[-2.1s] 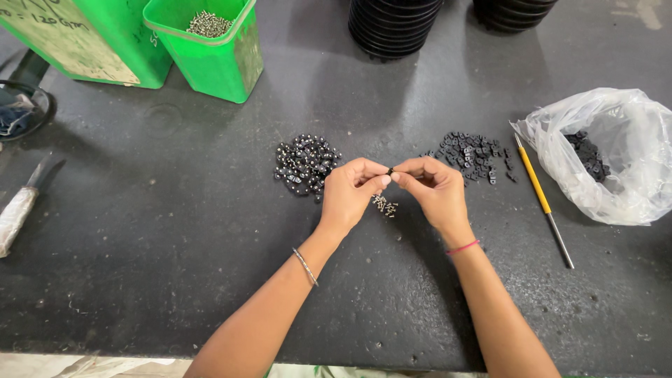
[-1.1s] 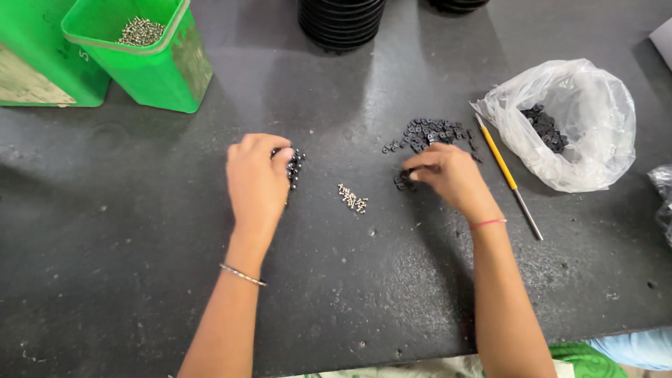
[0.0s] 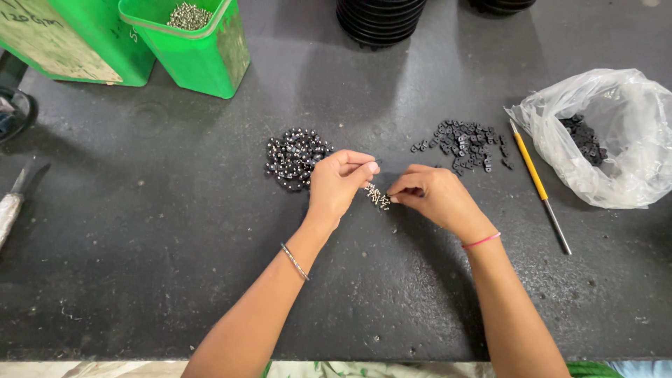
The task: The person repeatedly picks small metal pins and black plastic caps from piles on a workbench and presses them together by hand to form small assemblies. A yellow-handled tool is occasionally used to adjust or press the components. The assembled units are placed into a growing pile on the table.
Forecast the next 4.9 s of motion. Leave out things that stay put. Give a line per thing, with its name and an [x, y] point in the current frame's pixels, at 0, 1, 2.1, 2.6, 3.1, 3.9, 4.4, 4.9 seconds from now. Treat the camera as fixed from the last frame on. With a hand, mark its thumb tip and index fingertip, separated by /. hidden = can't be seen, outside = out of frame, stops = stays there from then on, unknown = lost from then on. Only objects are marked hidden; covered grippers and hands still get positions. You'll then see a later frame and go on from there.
small black plastic cap: [377, 163] [392, 167] [370, 153] [387, 165] [394, 167] hidden hidden hidden
small black plastic cap: hidden hidden hidden hidden hidden [418, 184] [383, 173] [374, 164]
left hand: [373, 166]/[372, 162] [385, 173]/[385, 167] [368, 161]/[370, 149] [383, 172]/[381, 167] [389, 176]/[388, 169] [338, 158]/[336, 148] [378, 176]/[379, 170] [368, 168]/[371, 159]
right hand: [397, 199]/[391, 192] [400, 173]/[397, 161] [386, 200]/[383, 192] [395, 169]/[398, 162] [401, 171]/[399, 160] [424, 190]/[430, 180] [391, 189]/[389, 174] [387, 200]/[382, 194]

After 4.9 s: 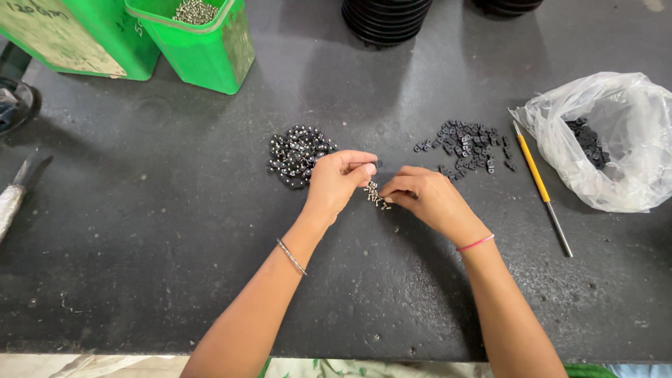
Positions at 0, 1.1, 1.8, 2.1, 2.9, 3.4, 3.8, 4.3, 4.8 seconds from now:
small black plastic cap: [377, 164] [394, 167] [360, 136] [374, 149] [389, 160] [389, 164] [392, 166] [397, 170] [396, 172]
small metal pin: hidden hidden [373, 184] [382, 167] hidden hidden hidden hidden hidden
left hand: [372, 167]/[374, 158] [386, 173]/[386, 167] [360, 144]/[361, 140] [371, 157]/[375, 145] [386, 169]/[385, 165] [386, 171]/[384, 166] [387, 172]/[387, 167] [394, 176]/[392, 173] [390, 177]/[388, 174]
right hand: [390, 200]/[385, 193] [399, 172]/[397, 161] [379, 187]/[375, 177] [395, 164]/[393, 161] [398, 165]/[396, 159] [396, 166]/[396, 158] [398, 170]/[395, 160] [400, 170]/[403, 167] [399, 171]/[402, 169]

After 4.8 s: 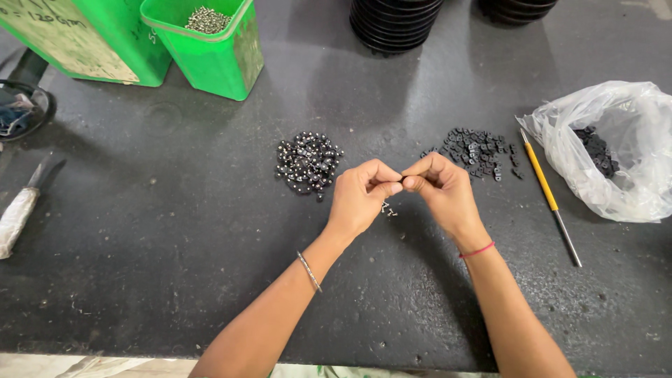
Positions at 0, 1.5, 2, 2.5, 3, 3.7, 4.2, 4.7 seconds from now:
small black plastic cap: hidden hidden [414, 182] [388, 177] [379, 163] [389, 168] [395, 170] [363, 144]
left hand: [396, 184]/[395, 181] [342, 158]/[339, 150] [362, 167]/[360, 160] [387, 182]/[390, 170] [375, 165]/[374, 160] [385, 173]/[385, 168] [391, 175]/[391, 171] [362, 149]/[358, 147]
right hand: [406, 178]/[409, 176] [451, 199]/[462, 168] [419, 188]/[423, 176] [400, 181]/[399, 174] [387, 188]/[384, 181] [396, 173]/[401, 168] [401, 174]/[399, 168] [380, 189]/[375, 178]

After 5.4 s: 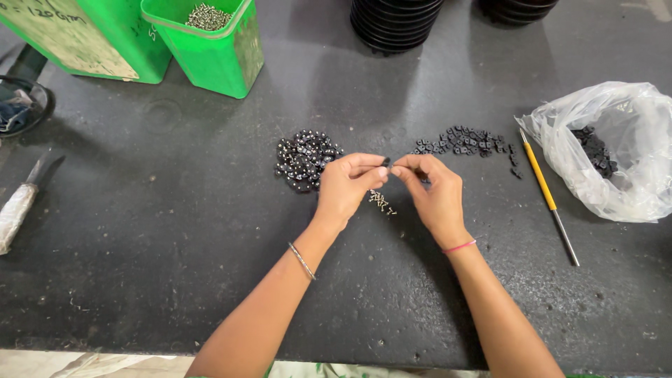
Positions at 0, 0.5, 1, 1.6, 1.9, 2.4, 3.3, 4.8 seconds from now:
small black plastic cap: [386, 162] [393, 167] [399, 170] [398, 173] hidden hidden hidden hidden
small black plastic cap: hidden hidden hidden hidden hidden [407, 181] [368, 157] [392, 167]
left hand: [384, 171]/[384, 162] [390, 176]/[389, 169] [394, 180]/[394, 172] [394, 177]/[392, 171] [310, 160]/[310, 150] [355, 164]/[355, 154] [366, 159]/[366, 152] [385, 172]/[387, 165]
right hand: [399, 169]/[404, 163] [400, 168]/[404, 164] [404, 171]/[403, 165] [408, 166]/[407, 161] [439, 170]/[440, 160] [411, 187]/[411, 176] [380, 191]/[378, 183] [399, 172]/[397, 164]

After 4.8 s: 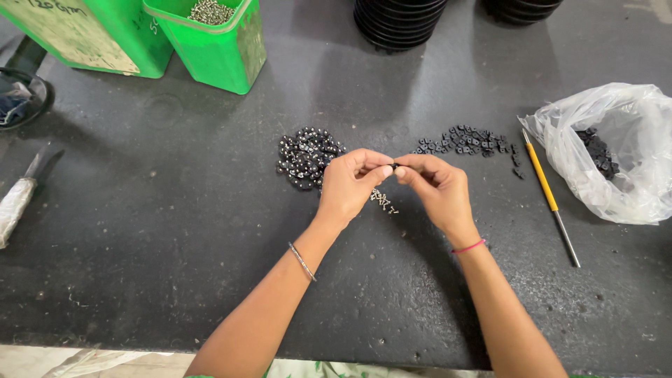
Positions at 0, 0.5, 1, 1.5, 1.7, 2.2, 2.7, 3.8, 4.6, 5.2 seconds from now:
small black plastic cap: [395, 166] [375, 150] [375, 144] [376, 149] [373, 147] [384, 159] [394, 165] [396, 166] [398, 167] [403, 177]
small metal pin: hidden hidden hidden hidden [372, 187] [395, 165] hidden hidden hidden hidden
left hand: [387, 171]/[389, 164] [371, 152]/[372, 148] [375, 153]/[376, 148] [378, 154]/[378, 152] [376, 153]/[376, 152] [379, 164]/[382, 156] [390, 173]/[389, 167] [392, 175]/[390, 168] [392, 175]/[392, 168] [397, 182]/[397, 175]
right hand: [401, 171]/[399, 163] [411, 161]/[406, 157] [384, 193]/[370, 185] [382, 189]/[376, 178] [379, 190]/[376, 181] [402, 167]/[405, 160] [400, 169]/[403, 165] [405, 168]/[407, 159] [405, 169]/[405, 162] [408, 176]/[405, 172]

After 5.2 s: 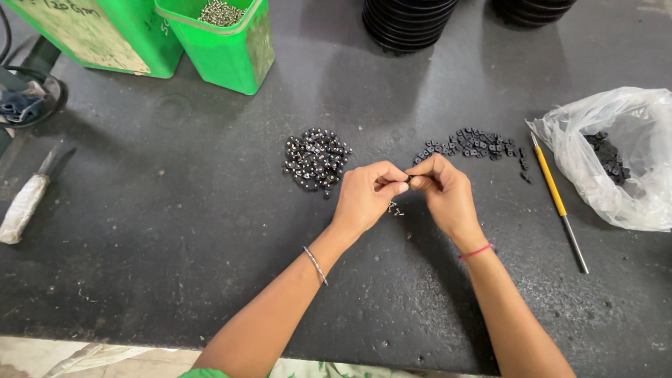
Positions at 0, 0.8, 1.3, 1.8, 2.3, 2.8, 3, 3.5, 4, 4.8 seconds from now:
small black plastic cap: hidden hidden hidden [437, 174] [382, 163] [384, 165] [378, 154] [379, 146] [383, 149] [396, 166]
small metal pin: hidden hidden hidden hidden hidden hidden hidden hidden [385, 197] [410, 167]
left hand: [403, 184]/[403, 177] [409, 187]/[408, 183] [323, 157]/[320, 146] [371, 159]/[368, 154] [379, 168]/[380, 157] [380, 168]/[383, 159] [374, 160]/[377, 150] [375, 152]/[377, 140] [376, 153]/[378, 144] [391, 173]/[391, 163]
right hand: [414, 178]/[411, 175] [417, 177]/[421, 177] [478, 155]/[478, 150] [437, 179]/[444, 173] [408, 216]/[405, 203] [409, 209]/[406, 203] [417, 194]/[416, 184] [413, 240]/[413, 228] [389, 202]/[391, 191] [419, 173]/[418, 165]

